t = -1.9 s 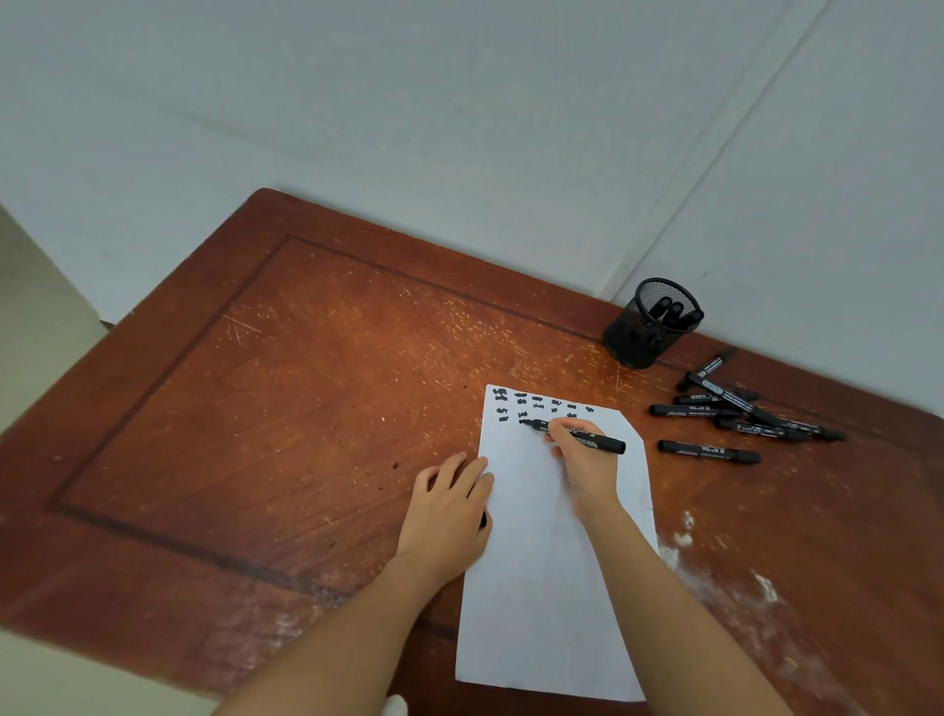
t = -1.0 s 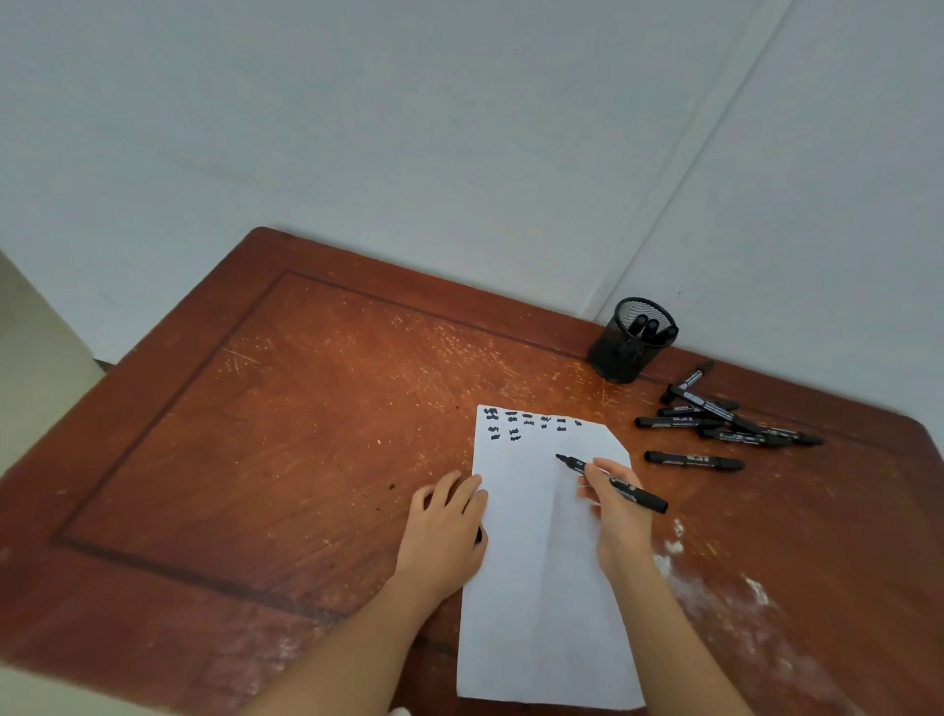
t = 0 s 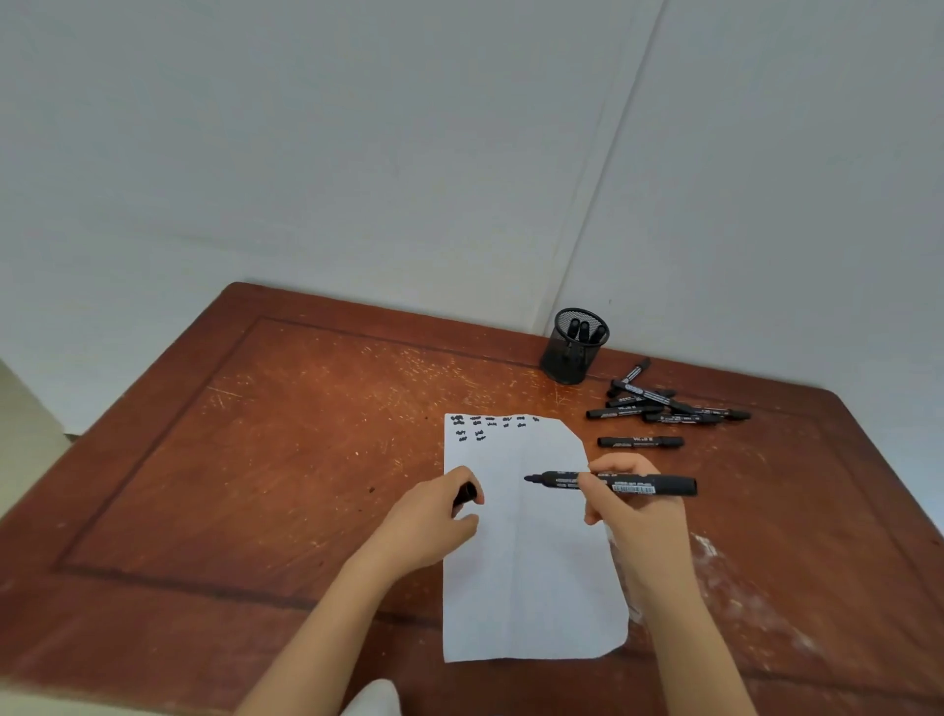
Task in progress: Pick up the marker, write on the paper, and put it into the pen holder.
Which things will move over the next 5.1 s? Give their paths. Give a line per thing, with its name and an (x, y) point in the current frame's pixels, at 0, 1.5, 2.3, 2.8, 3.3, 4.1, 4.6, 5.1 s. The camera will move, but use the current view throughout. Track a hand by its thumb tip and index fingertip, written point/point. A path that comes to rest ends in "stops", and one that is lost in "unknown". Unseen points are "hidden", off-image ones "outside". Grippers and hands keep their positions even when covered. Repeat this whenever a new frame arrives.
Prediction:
black marker: (612, 483) (564, 527) (552, 493) (522, 499) (533, 498) (648, 465) (635, 362) (615, 300)
black marker cap: (465, 493) (492, 537) (491, 517) (458, 515) (475, 507) hidden hidden hidden
left hand: (474, 507)/(481, 501) (495, 536)/(511, 552) (519, 521)/(519, 519) (454, 462)/(463, 527) (453, 466)/(473, 466) (444, 528)/(424, 525) (441, 522)/(425, 514) (437, 496)/(426, 503)
right hand: (575, 473)/(579, 469) (554, 537)/(545, 525) (536, 487)/(534, 492) (508, 495)/(504, 498) (526, 497)/(520, 491) (634, 437)/(617, 445) (644, 387)/(651, 362) (625, 303)/(629, 294)

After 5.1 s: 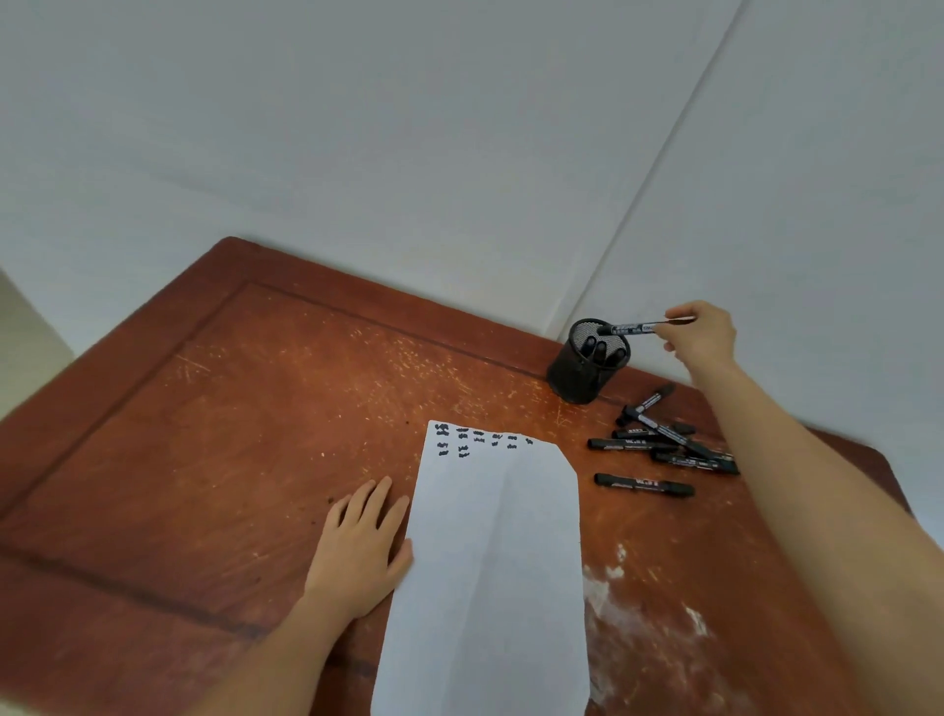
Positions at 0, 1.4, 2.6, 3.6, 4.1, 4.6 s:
black marker: (643, 326) (618, 357) stops
black marker: (643, 484) (641, 486) (620, 590) (515, 653) (493, 636) (774, 554)
black marker cap: hidden hidden hidden (439, 650) (426, 621) (322, 560)
left hand: (400, 521)/(393, 519) (399, 536)/(392, 512) (400, 530)/(392, 497) (459, 655)/(404, 677) (434, 620)/(399, 622) (352, 566)/(298, 586)
right hand: (656, 329)/(663, 318) (661, 496)/(651, 462) (596, 555)/(610, 568) (457, 623)/(474, 672) (448, 599)/(465, 661) (663, 497)/(671, 503)

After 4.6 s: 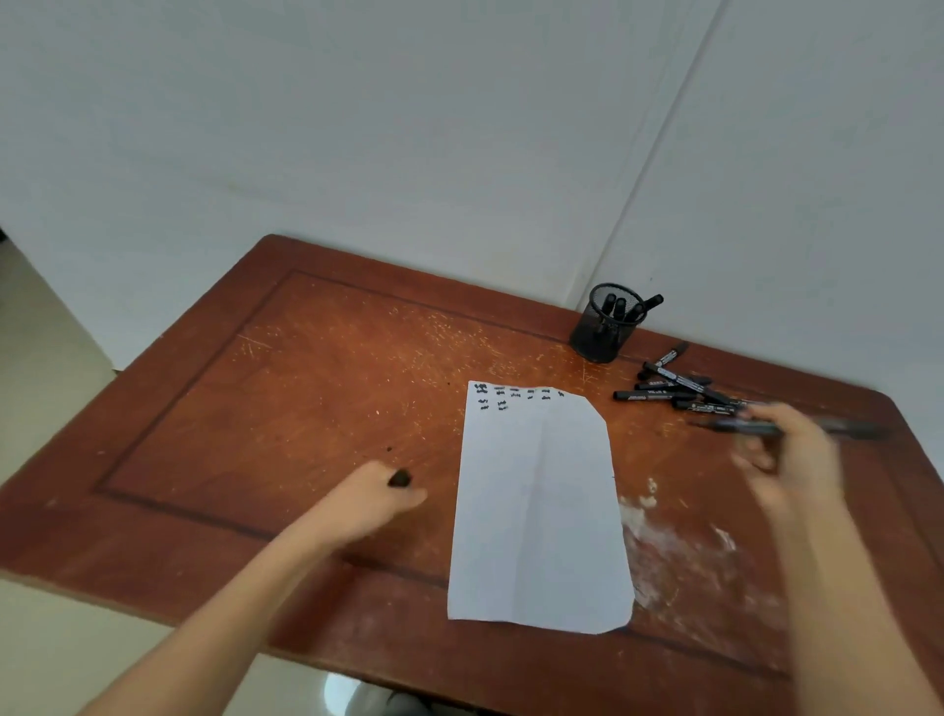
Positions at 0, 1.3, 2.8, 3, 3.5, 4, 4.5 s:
black marker: (789, 427) (560, 412) (562, 412) (564, 413) (596, 447) (631, 472) (586, 490)
black marker cap: (400, 478) (474, 485) (475, 485) (475, 485) (474, 481) (468, 480) (472, 490)
left hand: (423, 487)/(385, 495) (470, 482)/(467, 478) (470, 488)/(466, 478) (471, 483)/(470, 468) (471, 481)/(469, 479) (474, 467)/(484, 474) (484, 484)/(489, 496)
right hand: (690, 407)/(697, 407) (538, 400)/(543, 400) (544, 405)/(545, 403) (544, 406)/(545, 403) (567, 434)/(574, 428) (615, 462)/(599, 459) (597, 483)/(574, 475)

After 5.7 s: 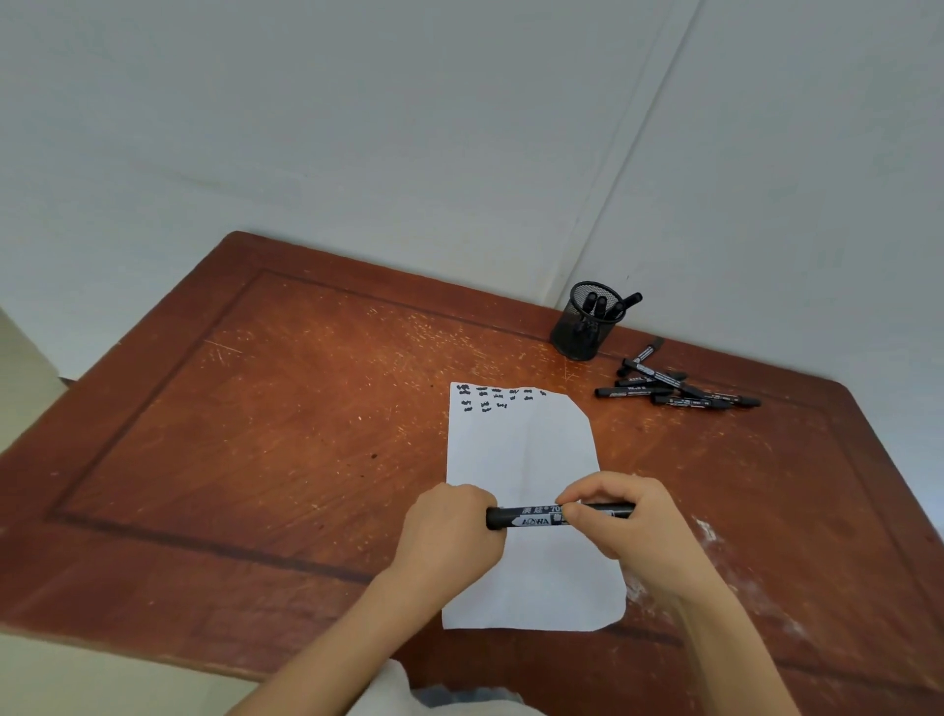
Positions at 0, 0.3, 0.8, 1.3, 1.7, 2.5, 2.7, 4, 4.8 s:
black marker: (561, 515) (560, 518) (539, 516) (522, 497) (629, 402) (650, 269) (638, 268) (582, 300) (582, 300)
black marker cap: (497, 518) (503, 516) (484, 511) (480, 480) hidden hidden hidden hidden hidden
left hand: (478, 506)/(474, 530) (489, 494)/(480, 521) (477, 496)/(462, 512) (471, 487)/(503, 465) (452, 478)/(453, 447) (452, 494)/(437, 488) stops
right hand: (559, 503)/(553, 510) (568, 510)/(556, 515) (547, 505)/(536, 509) (534, 502)/(522, 491) (595, 414)/(603, 407) (641, 264)/(638, 261) (632, 263)/(628, 262) (653, 398)/(644, 406) (619, 404)/(616, 382)

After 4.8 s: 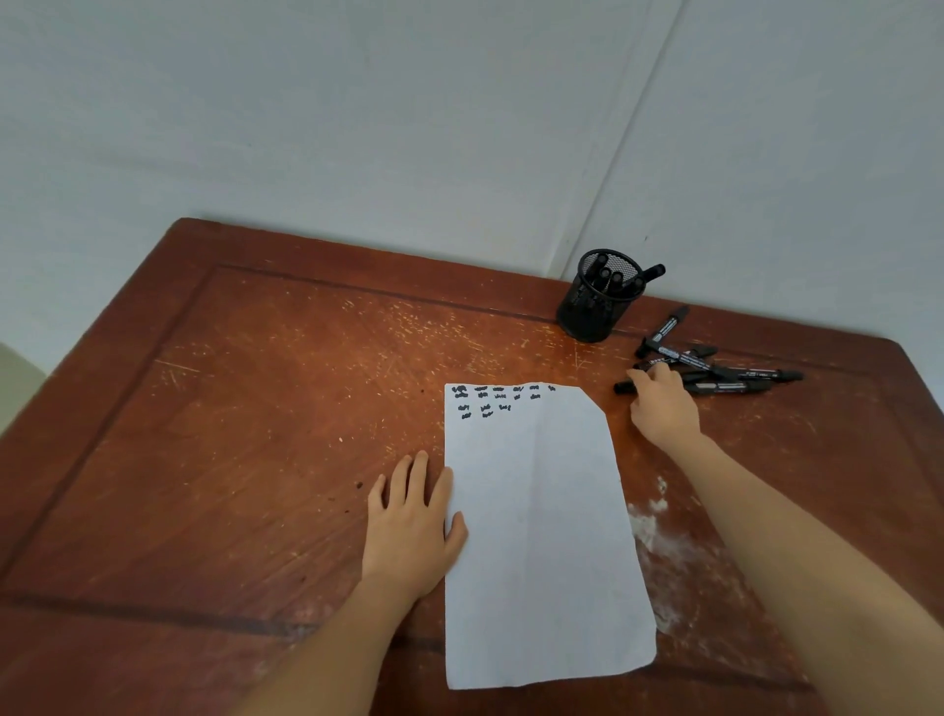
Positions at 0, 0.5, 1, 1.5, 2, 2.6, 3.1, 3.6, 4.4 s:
black marker: (658, 384) (664, 397) (685, 412) (732, 507) (631, 524) (614, 565) (633, 607) (620, 598) (708, 506)
black marker: (689, 360) (689, 360) (688, 391) (691, 440) stops
black marker: (723, 387) (738, 418) (750, 443) (761, 468) stops
black marker cap: hidden hidden hidden hidden hidden (532, 580) (549, 623) (547, 613) (443, 528)
left hand: (453, 518)/(436, 501) (451, 519)/(435, 500) (451, 521)/(435, 503) (452, 519)/(434, 500) (525, 481)/(546, 508) (555, 577)/(552, 602) (575, 620)/(526, 661) (550, 594)/(521, 636) (455, 514)/(430, 558)
right hand: (639, 394)/(635, 366) (649, 406)/(642, 390) (676, 420)/(661, 397) (726, 509)/(724, 480) (621, 555)/(605, 535) (638, 557)/(647, 547) (603, 584)/(618, 619) (600, 560)/(634, 617) (690, 468)/(696, 503)

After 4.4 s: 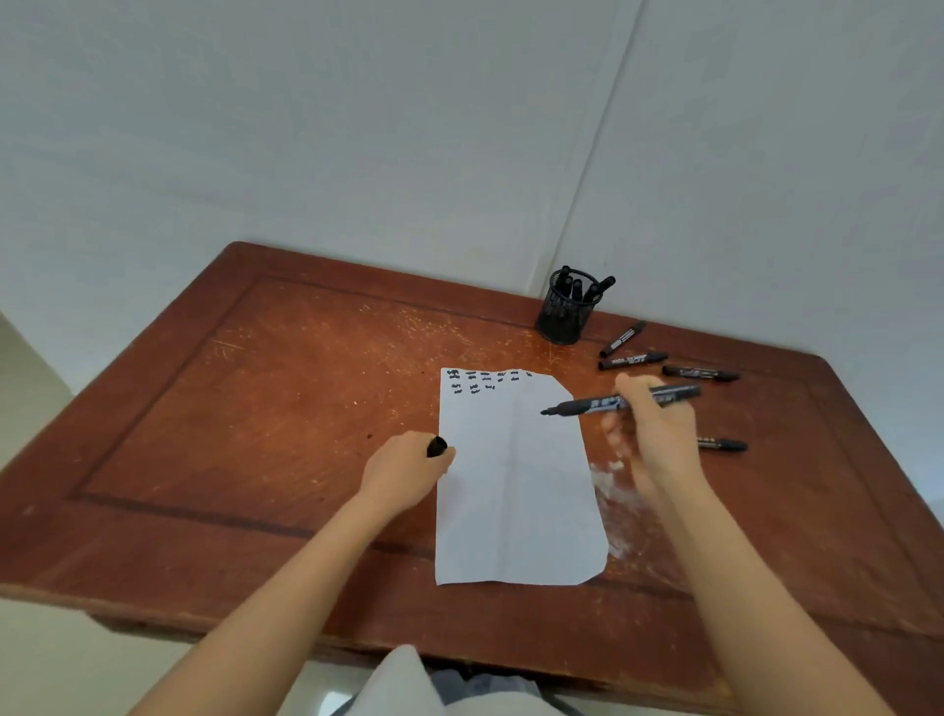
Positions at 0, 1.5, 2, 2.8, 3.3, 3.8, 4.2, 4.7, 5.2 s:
black marker: (622, 400) (532, 400) (536, 395) (527, 395) (531, 395) (533, 396) (561, 402) (651, 430) (630, 424)
black marker cap: (437, 447) (426, 482) (425, 483) (427, 480) (427, 480) (426, 480) (425, 477) (442, 426) (500, 437)
left hand: (446, 442)/(426, 464) (434, 472)/(439, 461) (429, 472)/(436, 456) (433, 468)/(440, 456) (433, 468)/(440, 454) (432, 468)/(440, 456) (431, 475)/(439, 465) (454, 414)/(462, 400) (515, 430)/(488, 448)
right hand: (611, 378)/(611, 393) (509, 393)/(505, 389) (516, 385)/(512, 382) (508, 389)/(509, 386) (512, 392)/(513, 388) (515, 392)/(515, 388) (541, 396)/(539, 389) (629, 413)/(614, 408) (628, 414)/(640, 425)

